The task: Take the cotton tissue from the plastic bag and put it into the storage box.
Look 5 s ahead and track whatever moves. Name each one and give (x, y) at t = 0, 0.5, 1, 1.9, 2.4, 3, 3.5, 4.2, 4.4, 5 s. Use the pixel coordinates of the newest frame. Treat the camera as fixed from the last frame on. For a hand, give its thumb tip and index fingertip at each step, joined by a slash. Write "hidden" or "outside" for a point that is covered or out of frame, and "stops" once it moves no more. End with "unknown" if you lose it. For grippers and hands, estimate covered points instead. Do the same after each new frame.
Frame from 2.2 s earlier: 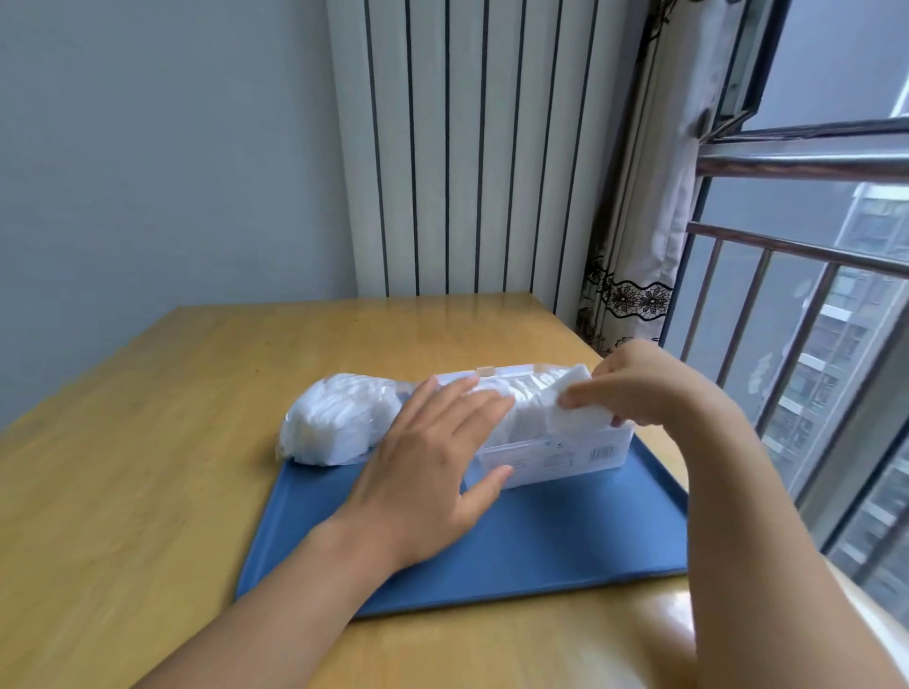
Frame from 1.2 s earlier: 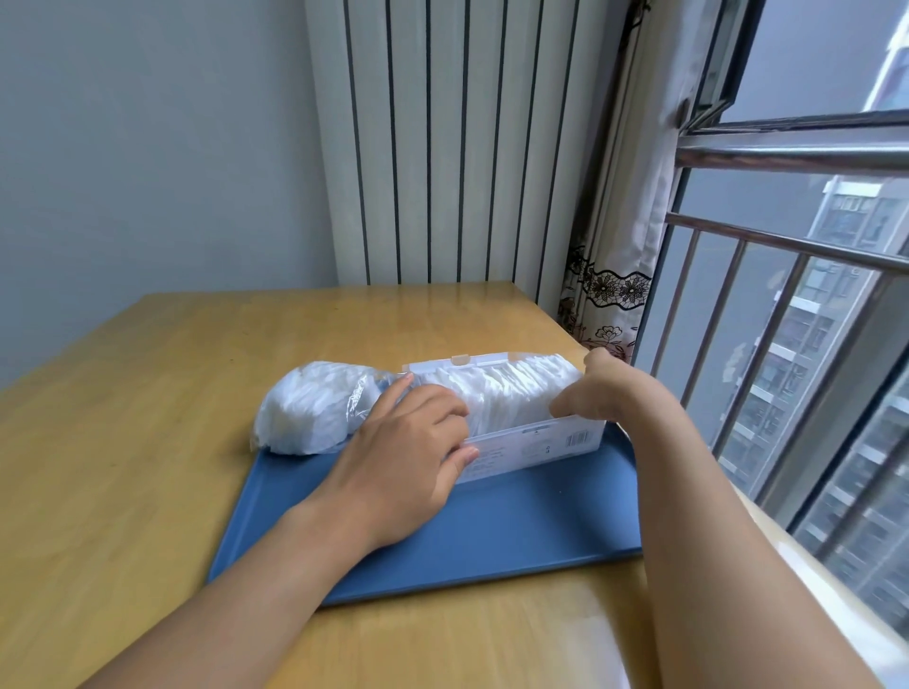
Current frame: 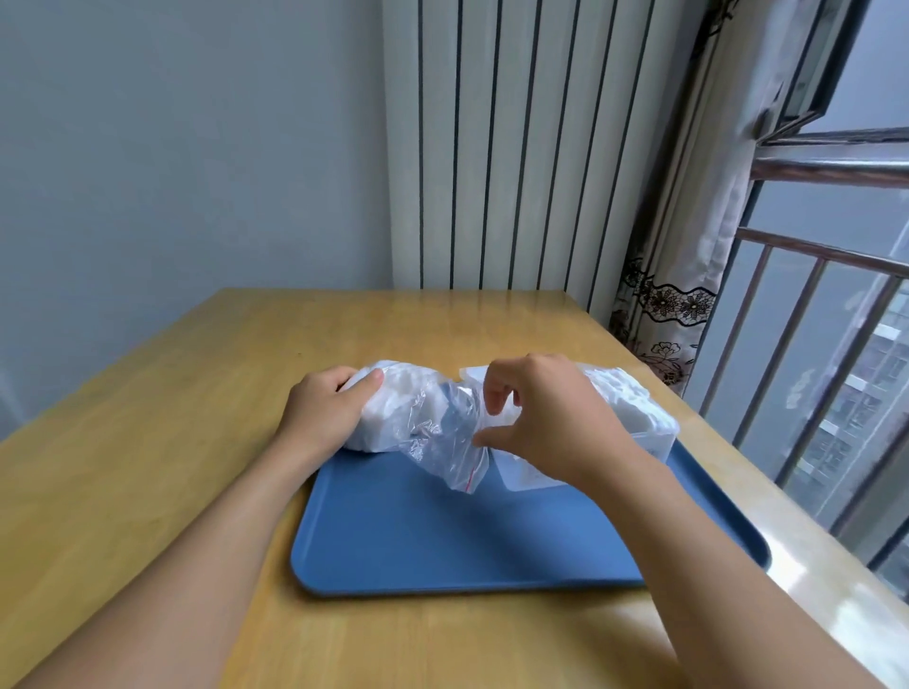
clear plastic zip bag: (409, 413) (392, 417) (399, 418) (419, 434) (412, 410) (389, 399) stops
white cotton tissue stack: hidden hidden hidden hidden (458, 410) (473, 375) (556, 361) hidden hidden hidden
left hand: (379, 371)/(367, 404) (373, 371)/(370, 396) (379, 379)/(376, 397) (405, 431)/(414, 410) (404, 419)/(386, 373) (467, 348)/(472, 315) (505, 397)/(489, 328) (532, 482)/(516, 454) (530, 475)/(521, 459) (523, 464)/(517, 460)
right hand: (469, 437)/(491, 412) (437, 476)/(441, 450) (466, 411)/(455, 396) (454, 453)/(448, 424) (468, 429)/(461, 407) (457, 369)/(440, 322) (537, 361)/(541, 330) (593, 442)/(622, 413) (587, 441)/(626, 415) (613, 439)/(625, 402)

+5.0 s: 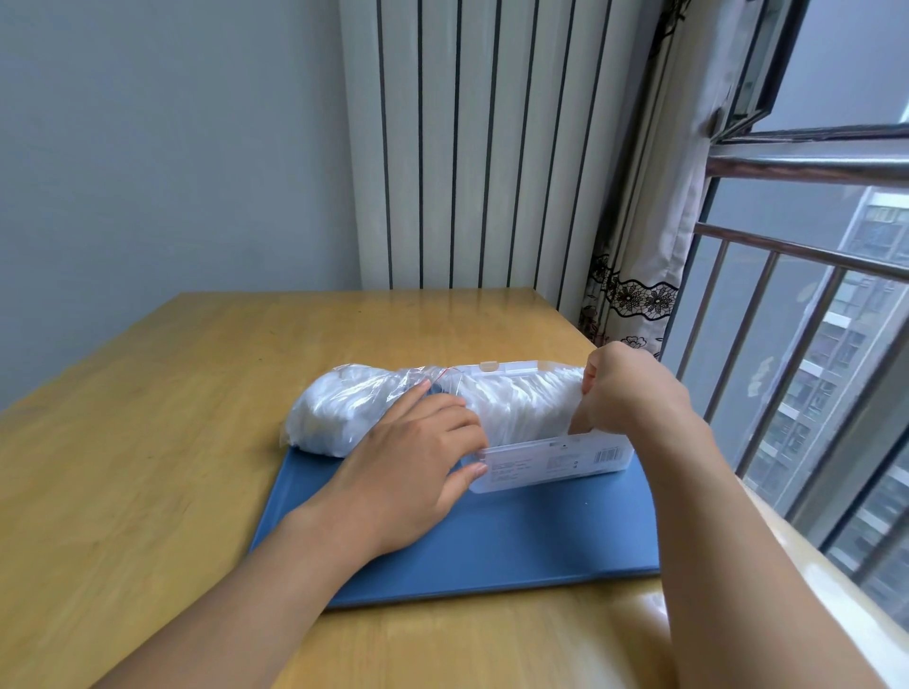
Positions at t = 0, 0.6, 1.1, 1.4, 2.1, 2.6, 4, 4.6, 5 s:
clear plastic zip bag: (345, 408) (345, 408) (345, 408) (365, 401) (370, 429) (372, 438) (326, 416) stops
white cotton tissue stack: hidden hidden hidden hidden hidden hidden (434, 353) (420, 379) (552, 398)
left hand: (485, 464)/(480, 460) (482, 460)/(476, 464) (461, 405)/(452, 355) (404, 432)/(327, 348) (375, 418)/(388, 394) (370, 437)/(383, 401) (357, 340)/(346, 288) (394, 356)/(405, 311) (490, 469)/(496, 412)
right hand: (577, 435)/(588, 397) (519, 382)/(568, 429) (499, 366)/(502, 397) (433, 426)/(408, 423) (416, 427)/(393, 388) (419, 449)/(398, 416) (428, 367)/(413, 331) (411, 361)/(382, 366) (533, 391)/(581, 386)

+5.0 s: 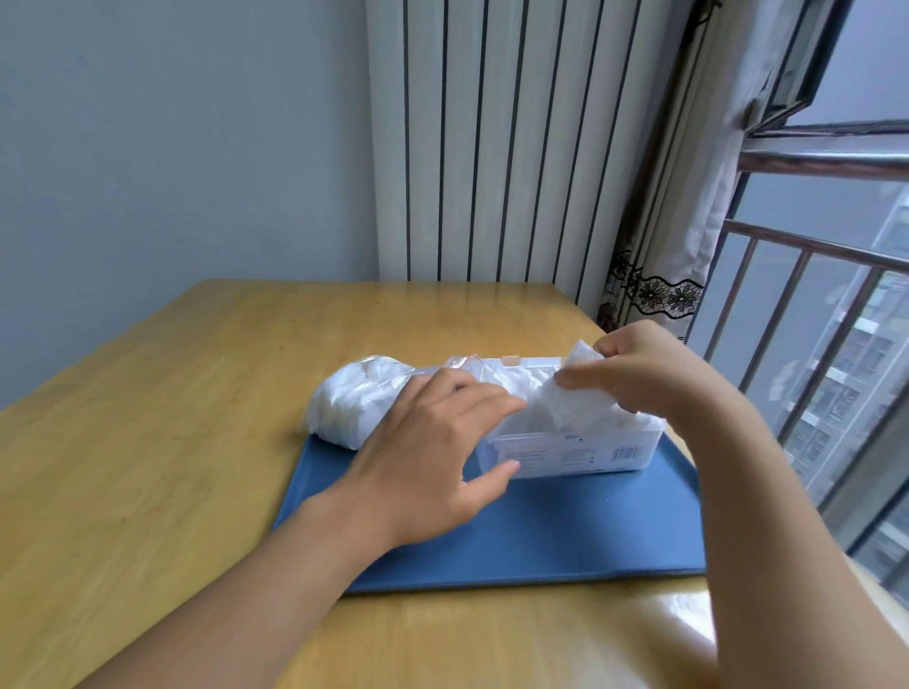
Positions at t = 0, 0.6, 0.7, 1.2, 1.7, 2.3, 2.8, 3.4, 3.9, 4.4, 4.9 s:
clear plastic zip bag: (361, 399) (361, 399) (361, 399) (361, 399) (361, 399) (380, 406) (403, 420) (397, 423) stops
left hand: (512, 461)/(519, 405) (509, 450)/(501, 453) (508, 450)/(501, 451) (504, 452)/(500, 450) (510, 450)/(500, 455) (356, 345)/(340, 372) (398, 445)/(399, 413) (384, 434)/(413, 413) (379, 448)/(399, 418) (371, 450)/(401, 422) (377, 442)/(404, 412)
right hand: (556, 385)/(606, 381) (567, 429)/(597, 409) (548, 429)/(601, 414) (533, 373)/(553, 424) (520, 399)/(547, 424) (461, 417)/(428, 422) (439, 415)/(442, 408) (433, 429)/(444, 408) (442, 433)/(435, 404) (440, 439)/(424, 409) (444, 446)/(444, 431)

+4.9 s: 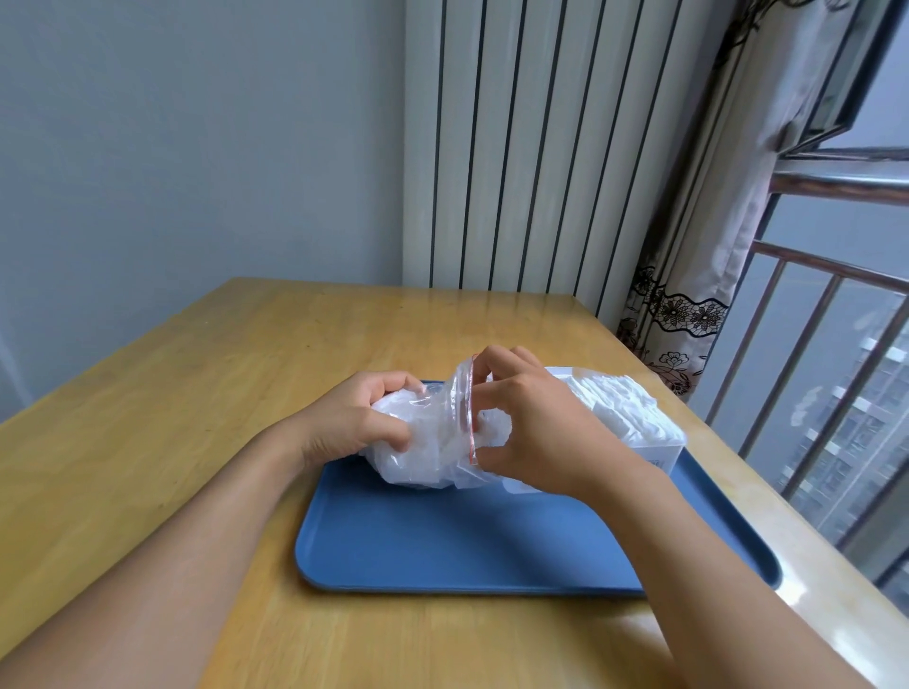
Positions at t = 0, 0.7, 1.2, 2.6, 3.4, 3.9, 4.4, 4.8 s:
clear plastic zip bag: (430, 433) (461, 439) stops
white cotton tissue stack: (486, 428) (476, 359) (492, 350) (488, 364) (488, 355) (590, 395) hidden hidden
left hand: (405, 446)/(431, 417) (471, 341)/(465, 292) (455, 331)/(482, 346) (448, 358)/(472, 361) (480, 354)/(473, 339) (556, 490)/(550, 447) (525, 476)/(524, 464) (520, 468)/(519, 462)
right hand: (471, 453)/(472, 438) (472, 364)/(447, 337) (490, 342)/(497, 318) (508, 343)/(512, 339) (482, 356)/(473, 367) (588, 392)/(620, 411) (580, 443)/(624, 425) (570, 440)/(601, 422)

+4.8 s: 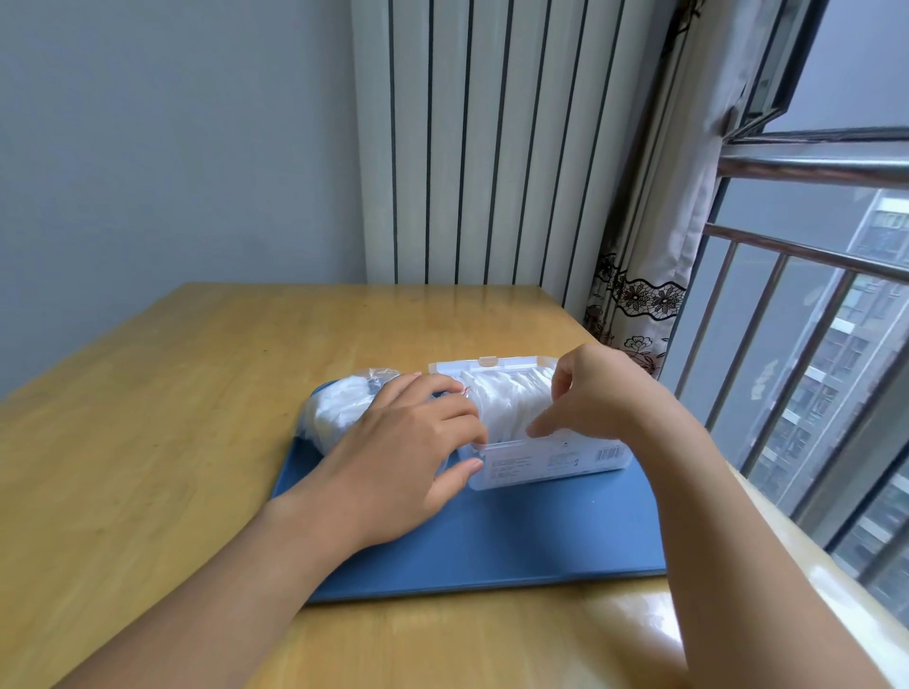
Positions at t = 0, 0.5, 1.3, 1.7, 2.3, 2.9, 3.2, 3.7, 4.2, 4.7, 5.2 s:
clear plastic zip bag: (341, 409) (341, 409) (396, 441) (401, 430) (408, 433) (379, 417) (342, 412) stops
white cotton tissue stack: hidden hidden hidden (438, 414) (441, 427) (535, 318) (477, 343) (440, 362) (449, 374) (530, 401) hidden
left hand: (479, 461)/(479, 455) (492, 468)/(501, 434) (377, 439)/(395, 427) (384, 441)/(422, 400) (384, 441)/(423, 404) (364, 415)/(374, 377) (366, 328)/(366, 280) (449, 357)/(427, 292) (419, 340)/(432, 292) (508, 488)/(512, 439) (501, 475)/(500, 469)
right hand: (532, 429)/(561, 409) (482, 393)/(531, 434) (426, 426)/(410, 403) (463, 423)/(423, 398) (474, 432)/(449, 411) (511, 334)/(529, 308) (464, 360)/(449, 320) (423, 319)/(426, 338) (430, 361)/(410, 363) (507, 404)/(530, 401) (548, 427)/(567, 404)

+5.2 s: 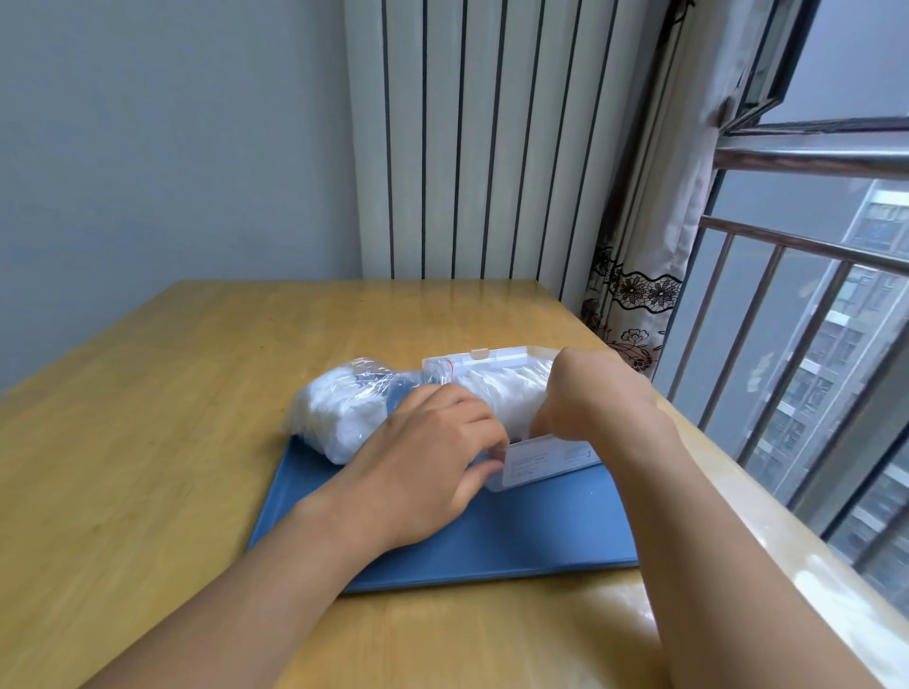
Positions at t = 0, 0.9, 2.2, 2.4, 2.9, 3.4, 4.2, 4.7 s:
clear plastic zip bag: (349, 406) (349, 406) (381, 429) (378, 427) (378, 434) (378, 444) (396, 403) (389, 411)
translucent plastic storage box: (525, 420) (528, 424) (540, 403) stops
white cotton tissue stack: hidden hidden hidden hidden hidden (389, 454) (438, 376) (546, 359)
left hand: (500, 467)/(498, 462) (499, 471)/(503, 446) (373, 367)/(362, 391) (368, 365)/(359, 407) (361, 364)/(356, 386) (382, 342)/(397, 377) (386, 407)/(395, 364) (345, 389)/(345, 353)
right hand: (546, 419)/(565, 396) (494, 378)/(526, 440) (415, 446)/(413, 410) (400, 444)/(416, 420) (398, 453)/(394, 435) (386, 479)/(385, 448) (422, 397)/(433, 376) (536, 356)/(545, 370)

